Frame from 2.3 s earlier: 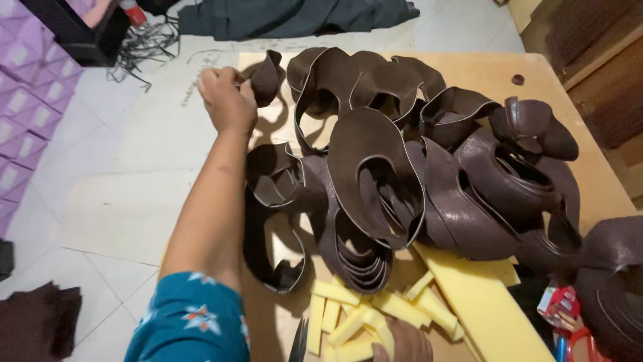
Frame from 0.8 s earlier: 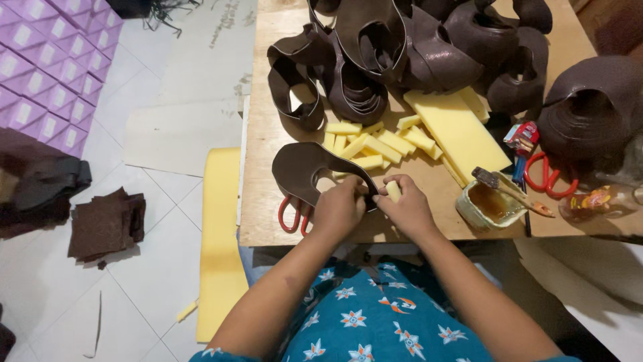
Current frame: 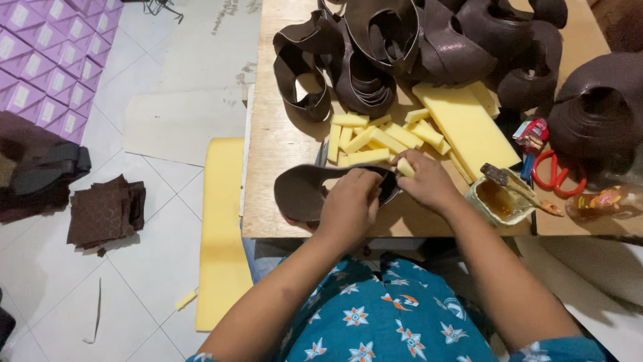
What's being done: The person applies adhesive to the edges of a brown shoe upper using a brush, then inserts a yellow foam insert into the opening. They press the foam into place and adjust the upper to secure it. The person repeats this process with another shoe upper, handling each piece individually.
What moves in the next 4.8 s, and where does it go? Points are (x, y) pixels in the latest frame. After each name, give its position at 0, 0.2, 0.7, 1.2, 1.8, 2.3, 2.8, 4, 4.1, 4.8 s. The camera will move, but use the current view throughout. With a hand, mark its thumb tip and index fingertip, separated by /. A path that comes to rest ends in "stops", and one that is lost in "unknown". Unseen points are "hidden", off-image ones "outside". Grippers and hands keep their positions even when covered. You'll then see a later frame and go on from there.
brown leather shoe upper: (306, 191) (308, 211) (314, 203) (311, 201) (311, 202) (313, 191) (315, 190) (317, 203) stops
small yellow foam strip: (405, 168) (397, 169) (405, 169) (369, 180) (373, 178) (380, 198) (385, 201) (382, 197) (382, 197) (379, 202)
left hand: (380, 191)/(377, 181) (380, 189)/(367, 191) (365, 189)/(357, 185) (366, 188)/(362, 185) (368, 189)/(365, 180) (372, 200)/(373, 188) (371, 198)/(371, 185) (375, 215)/(375, 194) (375, 215)/(375, 195) (370, 219)/(374, 199)
right hand: (398, 179)/(396, 162) (393, 181)/(390, 164) (405, 170)/(398, 149) (377, 190)/(382, 183) (379, 184)/(385, 178) (381, 195)/(390, 195) (385, 186)/(391, 172) (382, 209)/(387, 195) (383, 214)/(388, 196) (381, 214)/(386, 190)

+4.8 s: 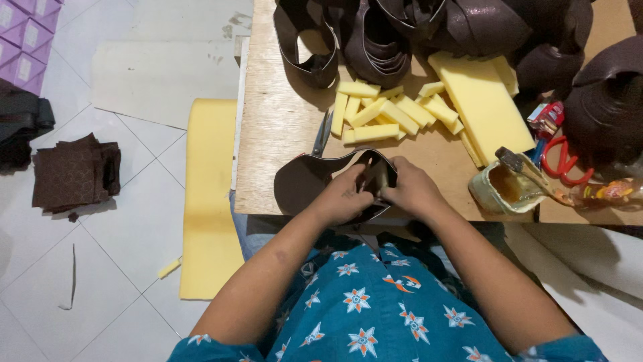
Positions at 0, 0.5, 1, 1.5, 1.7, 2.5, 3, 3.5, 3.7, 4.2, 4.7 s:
small yellow foam strip: (381, 179) (379, 185) (376, 191) (379, 177) (379, 182) (373, 180) (376, 190) (375, 186) (378, 188) (375, 181) (372, 175)
left hand: (371, 197)/(376, 176) (371, 192)/(374, 181) (372, 196)/(373, 200) (370, 193)/(372, 186) (369, 193)/(367, 188) (366, 174)/(368, 179) (367, 182)/(367, 171) (368, 183)/(366, 164) (369, 184)/(368, 171) (370, 183)/(369, 166) (373, 177)/(366, 166)
right hand: (382, 192)/(388, 167) (393, 202)/(390, 201) (384, 192)/(381, 184) (387, 212)/(380, 198) (398, 230)/(374, 202) (389, 210)/(376, 184) (376, 169)/(379, 161) (374, 170)/(389, 146) (380, 165)/(384, 144) (377, 177)/(382, 155) (378, 173)/(387, 155)

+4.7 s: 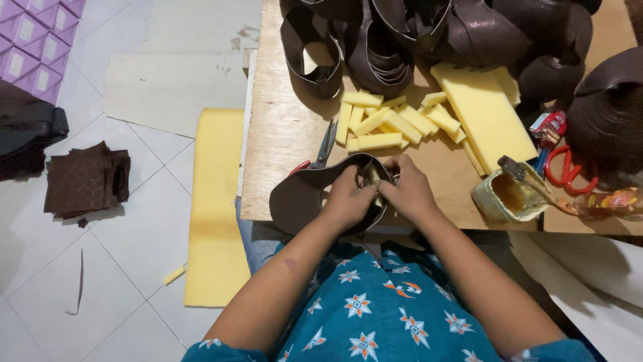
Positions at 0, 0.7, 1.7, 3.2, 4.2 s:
brown leather shoe upper: (309, 193) (308, 196) (307, 203) (374, 283) (384, 271)
left hand: (376, 186)/(369, 174) (373, 189)/(368, 182) (371, 190)/(363, 183) (348, 206)/(354, 196) (358, 218)/(364, 203)
right hand: (381, 182)/(390, 164) (380, 185)/(386, 171) (378, 183)/(375, 179) (387, 222)/(381, 198) (386, 214)/(382, 203)

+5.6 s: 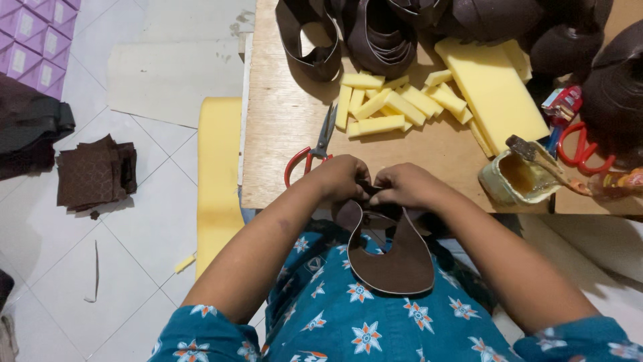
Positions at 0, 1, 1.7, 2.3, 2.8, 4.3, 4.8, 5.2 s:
brown leather shoe upper: (391, 251) (361, 249) (350, 240) (346, 235) (348, 235) (314, 178) (312, 183) (313, 183)
left hand: (362, 199)/(363, 188) (352, 193)/(358, 185) (357, 185)/(359, 173) (353, 179)/(348, 169) (358, 178)/(357, 169) (383, 160)/(381, 171) (378, 170)/(371, 175) (377, 163)/(378, 173)
right hand: (376, 203)/(380, 190) (378, 202)/(379, 184) (372, 194)/(375, 182) (374, 193)/(371, 183) (380, 190)/(378, 177) (391, 163)/(386, 164) (392, 158)/(395, 160) (385, 185)/(389, 151)

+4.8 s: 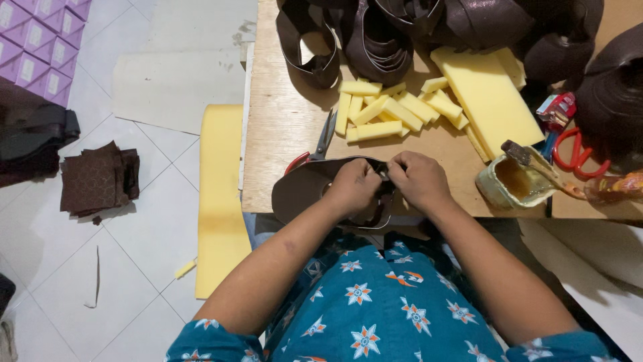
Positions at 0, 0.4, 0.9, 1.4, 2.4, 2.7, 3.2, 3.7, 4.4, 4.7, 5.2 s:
brown leather shoe upper: (311, 189) (312, 188) (313, 190) (324, 189) (361, 200) (354, 199) stops
thin black pen-like tool: hidden hidden hidden hidden (572, 218) (589, 184) (408, 148) (401, 153) stops
left hand: (376, 176)/(370, 181) (375, 169)/(377, 179) (373, 167)/(371, 178) (365, 165)/(371, 176) (378, 164)/(378, 172) (378, 162)/(377, 169) (381, 164)/(386, 170) (383, 165)/(384, 172) (381, 166)/(382, 171) (381, 166)/(384, 173) (383, 166)/(390, 172)
right hand: (390, 164)/(393, 166) (384, 190)/(388, 157) (383, 181)/(384, 168) (384, 194)/(379, 169) (569, 231)/(579, 223) (541, 199)/(559, 192) (400, 157)/(403, 149) (400, 162)/(401, 152) (395, 162)/(396, 154) (401, 159)/(401, 152) (396, 163)/(397, 153)

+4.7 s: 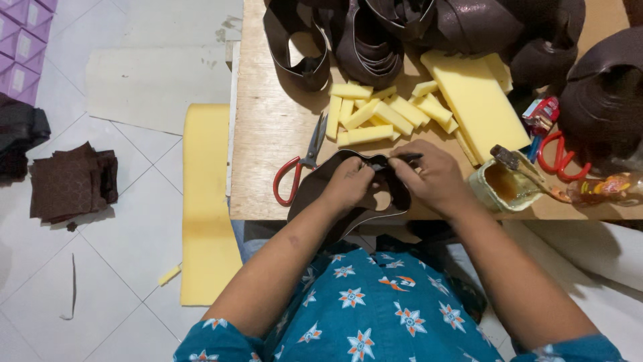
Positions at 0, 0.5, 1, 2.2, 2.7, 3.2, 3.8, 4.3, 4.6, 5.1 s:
brown leather shoe upper: (344, 203) (344, 202) (343, 203) (357, 211) (347, 133) (359, 152) (342, 177) (440, 178) (387, 181) (353, 167)
thin black pen-like tool: (402, 158) (400, 162) (399, 164) (453, 127) (420, 154) (424, 150) stops
left hand: (373, 169)/(376, 176) (375, 169)/(382, 174) (376, 170)/(381, 177) (369, 158)/(373, 153) (346, 139)/(347, 136) (363, 160)/(372, 161) (358, 181)/(354, 182) (363, 167)/(361, 190) (357, 169)/(360, 183) (350, 183)/(353, 191)
right hand: (395, 163)/(395, 156) (390, 167)/(391, 157) (387, 168)/(387, 158) (441, 129)/(441, 123) (403, 162)/(423, 138) (382, 158)/(380, 160) (364, 180)/(364, 176) (372, 184)/(371, 178) (363, 180)/(355, 174) (364, 182)/(357, 177)

